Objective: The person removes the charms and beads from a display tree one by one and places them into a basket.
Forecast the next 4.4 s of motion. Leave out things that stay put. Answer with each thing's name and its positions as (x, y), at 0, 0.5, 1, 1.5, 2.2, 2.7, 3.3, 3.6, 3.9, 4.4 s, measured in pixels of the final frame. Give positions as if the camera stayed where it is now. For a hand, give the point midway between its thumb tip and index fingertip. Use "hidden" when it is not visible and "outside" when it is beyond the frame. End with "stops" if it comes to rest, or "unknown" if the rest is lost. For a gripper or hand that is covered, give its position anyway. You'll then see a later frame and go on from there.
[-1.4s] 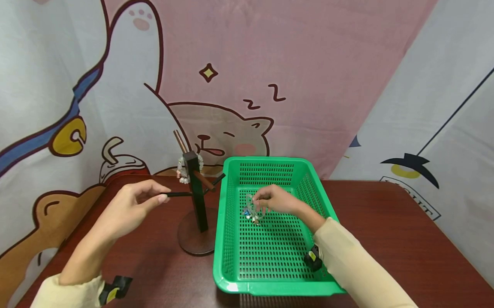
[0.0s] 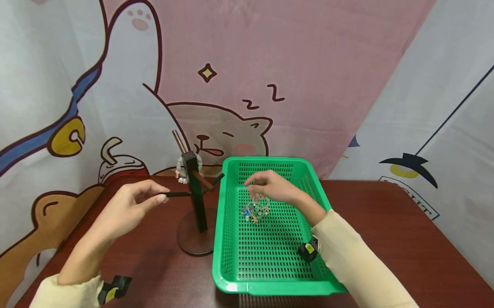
left hand: (174, 197) (174, 197) (174, 197) (174, 196) (170, 184) (173, 177) (165, 182) (169, 189) (176, 195) (178, 196)
right hand: (251, 188) (235, 180) (230, 177) (229, 178) (233, 188) (231, 197) stops

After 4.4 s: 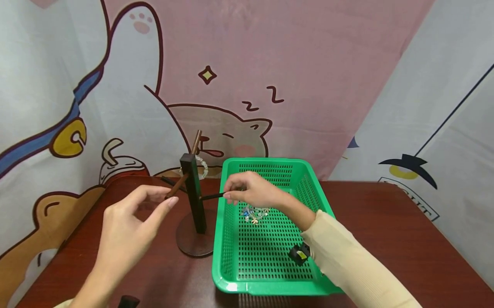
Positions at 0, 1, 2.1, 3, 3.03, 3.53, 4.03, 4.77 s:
left hand: (178, 197) (161, 187) (153, 177) stops
right hand: (230, 199) (240, 200) (242, 202) (221, 185) (221, 185) (212, 178) (207, 176) (208, 174)

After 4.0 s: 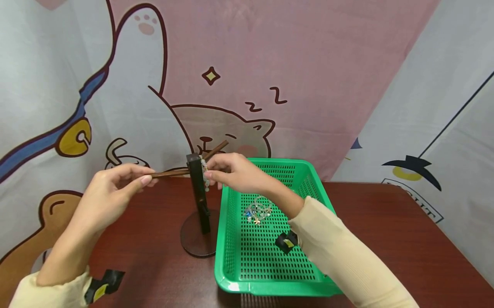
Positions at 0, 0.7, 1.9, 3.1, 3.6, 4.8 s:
white bead bracelet with charms: (205, 174) (206, 174) (216, 163) (243, 172) (250, 191) (263, 202)
right hand: (210, 176) (211, 175) (226, 158) (254, 170) (260, 188) (276, 196)

